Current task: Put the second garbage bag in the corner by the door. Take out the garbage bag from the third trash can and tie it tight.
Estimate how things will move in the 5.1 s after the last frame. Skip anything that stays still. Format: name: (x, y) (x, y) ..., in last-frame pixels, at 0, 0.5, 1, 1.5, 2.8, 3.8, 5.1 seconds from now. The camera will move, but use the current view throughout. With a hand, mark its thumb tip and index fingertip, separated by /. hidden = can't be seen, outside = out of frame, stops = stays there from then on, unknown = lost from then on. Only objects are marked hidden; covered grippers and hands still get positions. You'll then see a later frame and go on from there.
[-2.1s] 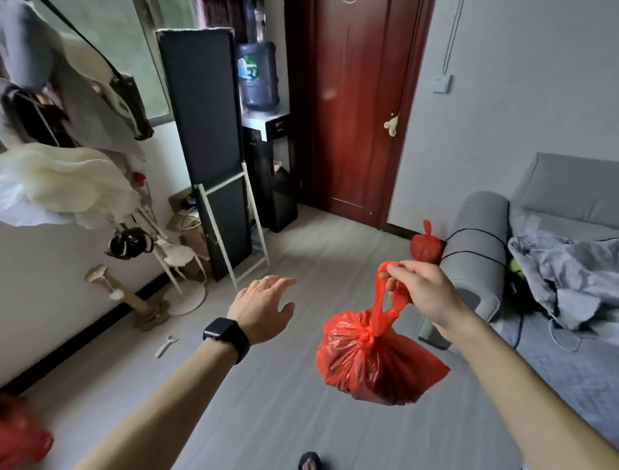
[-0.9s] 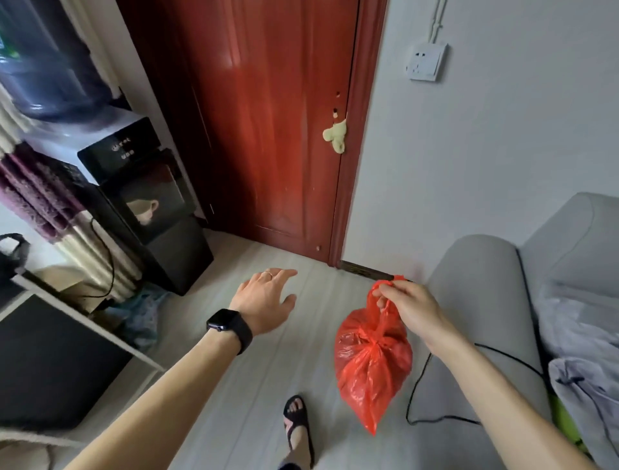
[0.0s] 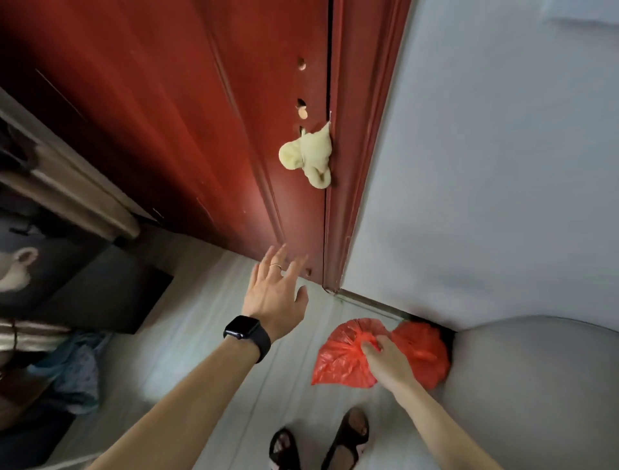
red plastic garbage bag: (348, 355) (357, 317) (356, 317) (340, 323) hidden hidden hidden
left hand: (303, 285)/(304, 251) (325, 253)/(346, 228) (321, 256)/(346, 230) (272, 245)/(284, 212) unknown
right hand: (364, 342)/(365, 350) (385, 309)/(384, 318) (370, 314)/(373, 322) (334, 257)/(329, 254) unknown

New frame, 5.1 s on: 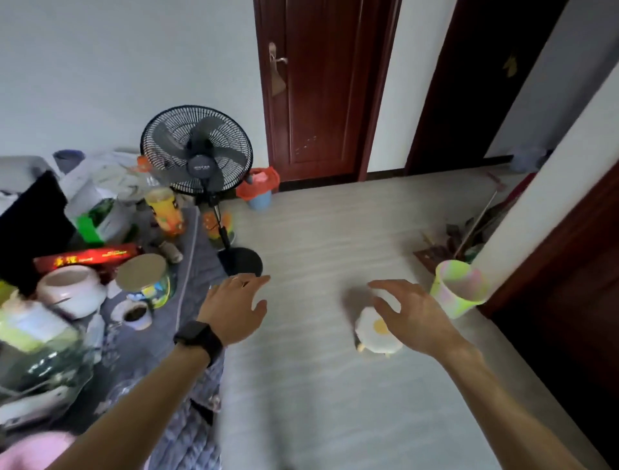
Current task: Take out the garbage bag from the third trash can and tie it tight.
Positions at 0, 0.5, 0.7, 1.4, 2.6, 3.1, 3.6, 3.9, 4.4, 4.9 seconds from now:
left hand: (264, 300)/(266, 273) (295, 179)/(296, 167) (297, 157)/(296, 148) (287, 122)/(286, 120) (239, 119)/(241, 120) (248, 151)/(249, 153) (263, 170)/(267, 169) (262, 174)/(266, 171) (252, 169)/(255, 166) (242, 175)/(243, 183)
right hand: (377, 300)/(368, 285) (355, 176)/(351, 172) (345, 144)/(341, 142) (312, 104)/(311, 106) (262, 118)/(264, 120) (267, 152)/(272, 154) (268, 171)/(277, 170) (270, 172)/(271, 176) (266, 168)/(266, 168) (247, 177)/(251, 180)

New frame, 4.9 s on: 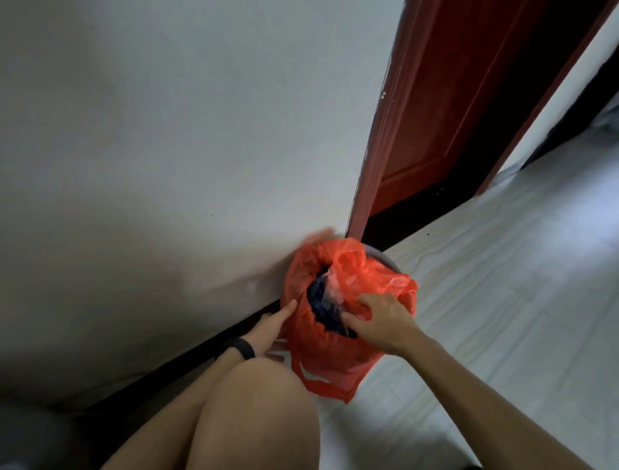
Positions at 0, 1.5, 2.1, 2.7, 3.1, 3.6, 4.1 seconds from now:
red plastic garbage bag: (339, 312) (362, 279) (370, 271) (410, 258) (553, 223) outside (563, 360)
left hand: (301, 298)/(293, 316) (300, 303)/(292, 282) (296, 304)/(297, 301) (304, 276)/(304, 281) (451, 147)/(447, 172) outside (577, 304)/(566, 309)
right hand: (343, 315)/(357, 317) (398, 205)/(400, 211) (440, 167)/(453, 160) (474, 78)/(487, 74) outside outside outside

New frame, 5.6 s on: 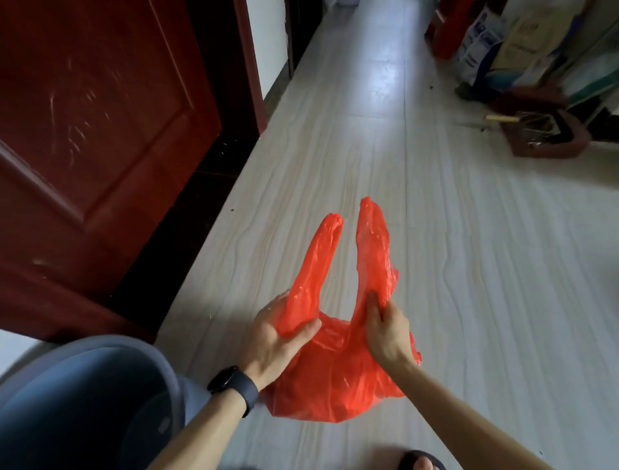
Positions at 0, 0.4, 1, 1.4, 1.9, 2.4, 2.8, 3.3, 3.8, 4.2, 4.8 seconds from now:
red plastic garbage bag: (337, 370) (350, 387) (349, 391) (351, 398) (360, 398) (361, 407) (366, 412) (366, 414) (362, 411) stops
left hand: (320, 320)/(310, 297) (309, 293)/(324, 318) (314, 311)/(342, 327) (339, 312)/(352, 328) (353, 345)/(363, 332) (360, 344)/(358, 362) (359, 332)/(342, 353) (359, 314)/(347, 364) (349, 304)/(354, 315) (341, 321)/(337, 324) (330, 317)/(338, 322)
right hand: (373, 292)/(369, 318) (363, 330)/(354, 336) (371, 331)/(372, 336) (359, 331)/(348, 334) (360, 308)/(340, 329) (376, 326)/(363, 341) (363, 366)/(360, 358) (367, 355)/(364, 350) (363, 339)/(355, 332) (356, 349)/(356, 335) (389, 319)/(374, 327)

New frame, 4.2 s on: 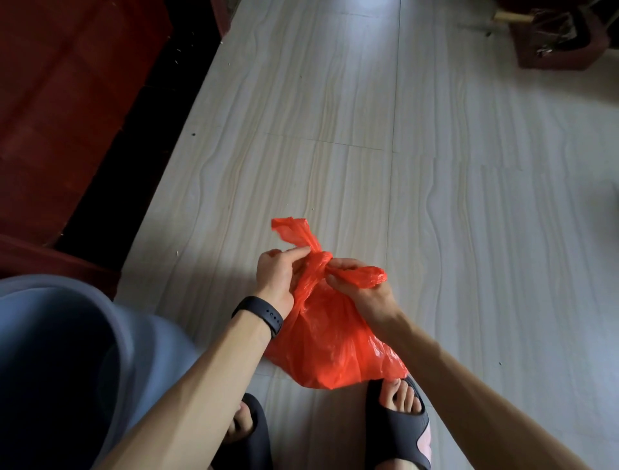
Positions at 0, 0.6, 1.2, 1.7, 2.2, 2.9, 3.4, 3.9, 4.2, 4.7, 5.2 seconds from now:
red plastic garbage bag: (331, 337) (332, 335) (334, 310) (328, 296) (330, 296) (323, 309) (330, 312) (324, 314) (317, 333) (325, 334) (335, 321)
left hand: (313, 252)/(308, 255) (301, 248)/(309, 253) (253, 279)/(253, 279) (270, 228)/(261, 232) (306, 264)/(299, 251) (316, 270)/(317, 258) (326, 280)/(328, 283) (348, 279)/(343, 273) (340, 285)/(336, 289) (336, 274)/(331, 292) (347, 270)/(349, 268)
right hand: (328, 280)/(329, 266) (365, 248)/(348, 257) (419, 301)/(423, 293) (395, 254)/(379, 263) (349, 290)/(365, 269) (336, 260)/(337, 279) (340, 241)/(333, 268) (354, 253)/(340, 271) (344, 279)/(338, 288) (344, 296)/(341, 280) (352, 265)/(352, 259)

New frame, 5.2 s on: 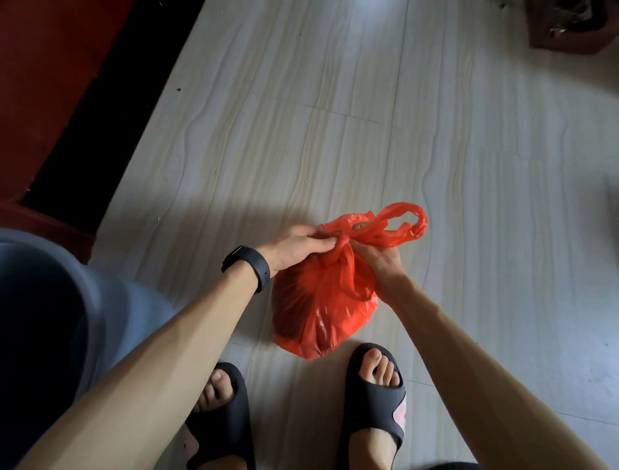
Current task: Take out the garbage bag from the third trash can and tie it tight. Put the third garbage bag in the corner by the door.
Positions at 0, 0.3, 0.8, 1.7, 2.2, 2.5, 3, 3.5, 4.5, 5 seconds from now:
red plastic garbage bag: (322, 296) (319, 298) (312, 297) (292, 285) (284, 281) (280, 283) (278, 274) (279, 255) hidden hidden
left hand: (338, 244)/(340, 243) (337, 250)/(330, 251) (313, 243)/(303, 247) (328, 282)/(313, 224) (308, 275)/(290, 226) (310, 279)/(293, 230) (310, 296)/(289, 229) (300, 294)/(281, 239) unknown
right hand: (343, 240)/(344, 234) (334, 246)/(334, 239) (350, 224)/(347, 246) (338, 220)/(332, 237) (364, 206)/(370, 222) (369, 210)/(370, 225) (359, 207)/(362, 219) (290, 158)/(297, 179) unknown

